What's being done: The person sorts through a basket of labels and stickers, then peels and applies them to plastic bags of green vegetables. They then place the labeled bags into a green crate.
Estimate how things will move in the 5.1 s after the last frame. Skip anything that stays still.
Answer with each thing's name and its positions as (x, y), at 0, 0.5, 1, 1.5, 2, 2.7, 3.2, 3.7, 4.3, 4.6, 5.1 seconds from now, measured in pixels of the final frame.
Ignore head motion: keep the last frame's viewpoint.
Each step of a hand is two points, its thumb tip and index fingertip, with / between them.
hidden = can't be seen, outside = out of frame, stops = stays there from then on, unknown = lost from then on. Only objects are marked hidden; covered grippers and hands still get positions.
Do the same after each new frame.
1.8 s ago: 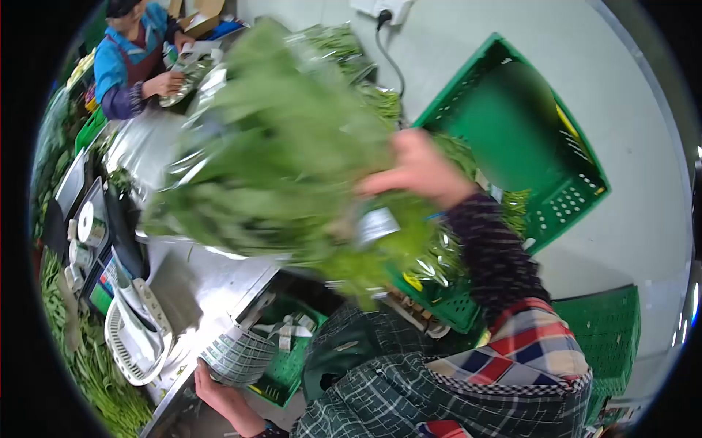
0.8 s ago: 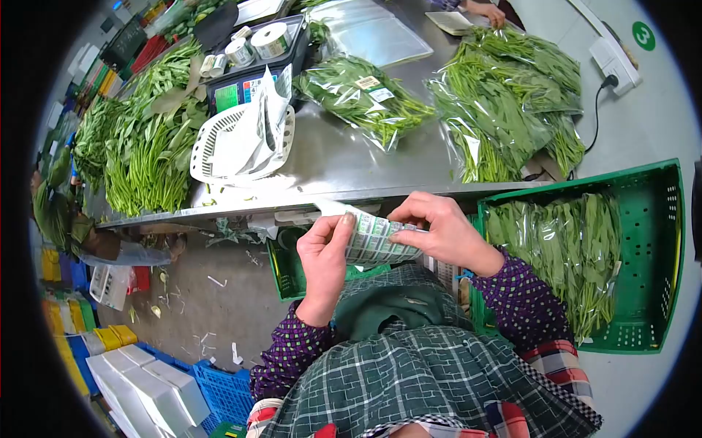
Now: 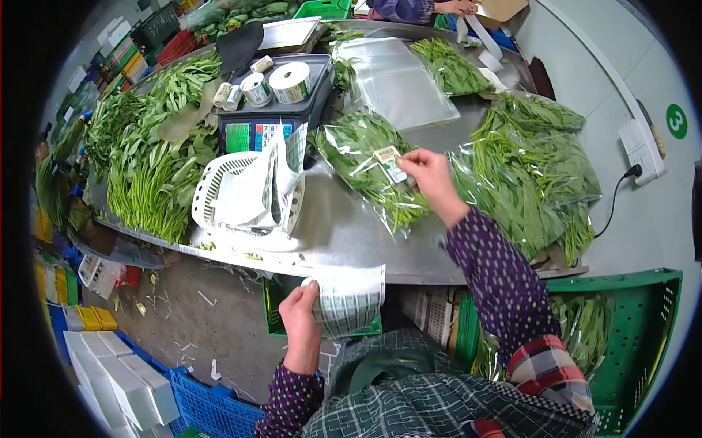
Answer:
sheet of small green stickers: (349, 301) (335, 300) (363, 313) (370, 332) (341, 321) (355, 296) (351, 303) (433, 331) (448, 340) (419, 352) (417, 346)
strip of product labels: hidden hidden hidden hidden hidden hidden hidden hidden (413, 318) (407, 311) (398, 300)
bag of leafy greens: (371, 166) (372, 166) (597, 323) (598, 362) (598, 362) hidden hidden hidden hidden hidden hidden
bag of leafy greens: (450, 68) (450, 68) (450, 68) (450, 68) (450, 68) (450, 68) (364, 178) (626, 345) (606, 356) stops
left hand: (314, 284)/(320, 286) (303, 294)/(310, 297) (333, 290)/(339, 295) (344, 309)/(347, 312) (305, 313)/(312, 318) (324, 297)/(329, 301) (318, 301)/(325, 308) (408, 316)/(406, 317) (423, 331)/(426, 332) (404, 332)/(411, 341) (405, 324)/(409, 331)
right hand: (397, 166)/(398, 164) (392, 152)/(403, 155) (629, 357)/(629, 360) (612, 329)/(614, 324) (557, 197)/(556, 189) (394, 173)/(387, 154) (391, 176)/(401, 165) (637, 364)/(639, 356) (471, 360)/(498, 330) (439, 353)/(438, 337) (434, 343)/(427, 326)

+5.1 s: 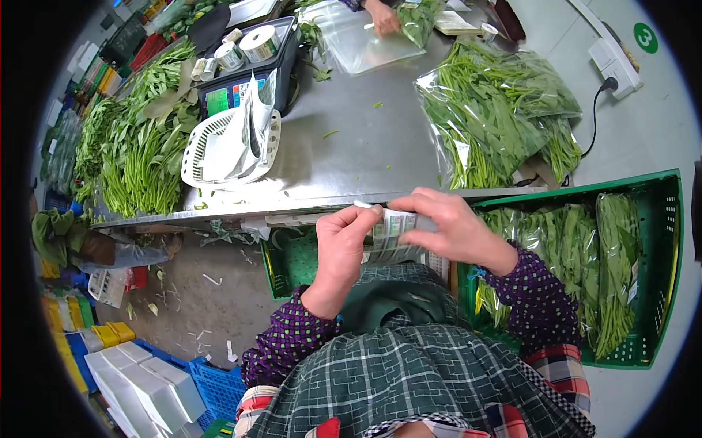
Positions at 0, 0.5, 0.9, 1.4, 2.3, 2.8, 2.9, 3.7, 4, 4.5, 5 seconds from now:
sheet of small green stickers: (393, 234) (393, 229) (381, 226) (356, 229) (320, 247) (303, 268) (310, 268) (374, 251) (376, 250) (359, 242) (314, 263)
strip of product labels: (364, 184) (352, 172) (344, 187) (345, 193) (287, 223) (267, 248) (271, 239) (356, 213) (359, 215) (331, 209) (283, 242)
bag of leafy greens: (419, 20) (419, 20) (419, 20) (419, 20) (419, 20) (331, 137) (365, 142) (640, 234) (633, 233) (637, 253) (637, 253)
left hand: (377, 211)/(383, 221) (364, 213)/(369, 192) (352, 215)/(357, 203) (347, 218)/(351, 213) (288, 238)/(293, 240) (260, 263)/(268, 265) (264, 253)/(271, 257) (346, 226)/(352, 230) (349, 224)/(353, 228) (329, 229)/(332, 232) (281, 261)/(287, 260)
right hand: (409, 228)/(397, 206) (403, 222)/(392, 201) (388, 219)/(381, 205) (369, 218)/(361, 199) (346, 128)/(352, 133) (351, 129)/(357, 139) (375, 145)/(392, 152) (653, 263)/(652, 264) (650, 249)/(653, 258) (421, 136)/(426, 127) (399, 114)/(413, 122)

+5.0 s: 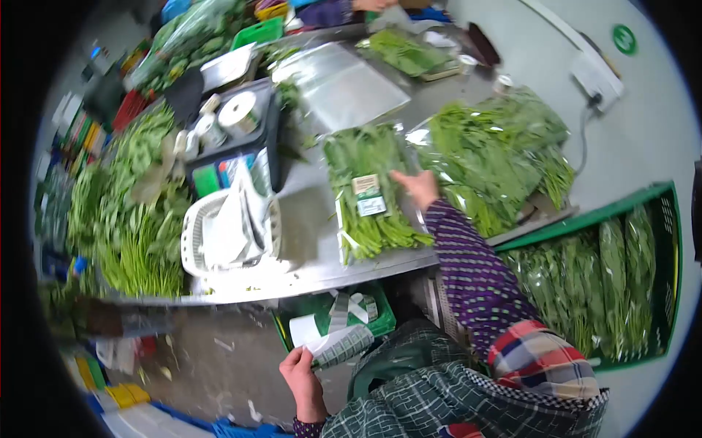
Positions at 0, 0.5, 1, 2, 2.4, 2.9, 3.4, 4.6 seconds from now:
sheet of small green stickers: (340, 346) (430, 341) (602, 336) (544, 361) (388, 339) (366, 318) (416, 338) (619, 312)
strip of product labels: (305, 331) (433, 305) (607, 314) (583, 323) (386, 302) (327, 297) (386, 305) (580, 314)
bag of leafy greens: (373, 192) (673, 248) hidden (630, 263) (640, 290) hidden hidden hidden
bag of leafy greens: (408, 53) (408, 53) (408, 53) (408, 53) (408, 53) (408, 53) (362, 190) (682, 257)
left hand: (308, 350)/(313, 347) (419, 327)/(421, 324) (639, 309)/(637, 304) (559, 345)/(562, 343) (388, 352)/(393, 344) (341, 332)/(342, 325) (379, 341)/(383, 335) (628, 305)/(629, 300)
right hand: (395, 178)/(410, 181) (645, 282)/(645, 284) unknown

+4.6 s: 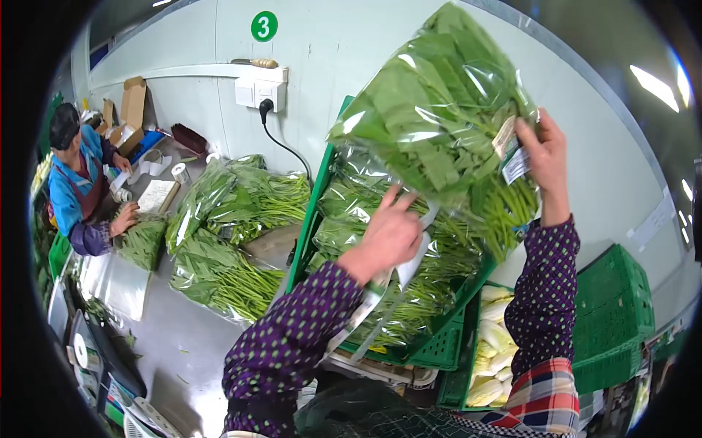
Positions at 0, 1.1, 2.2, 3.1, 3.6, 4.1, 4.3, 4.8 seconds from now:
sheet of small green stickers: (415, 252) (301, 387) (233, 430) (239, 433) (242, 426) (218, 401) (228, 396) (170, 400)
strip of product labels: (367, 301) (259, 366) outside outside (193, 434) outside hidden outside
bag of leafy greens: (444, 126) (381, 197) (397, 218) stops
left hand: (416, 237)/(415, 231) (271, 404)/(272, 395) outside outside outside outside unknown
right hand: (517, 124)/(514, 111) (385, 187)/(390, 177) (225, 432)/(207, 421) (224, 433)/(219, 426) (236, 428)/(227, 418) (224, 401)/(219, 391) (231, 398)/(225, 388) (159, 387)/(152, 374)

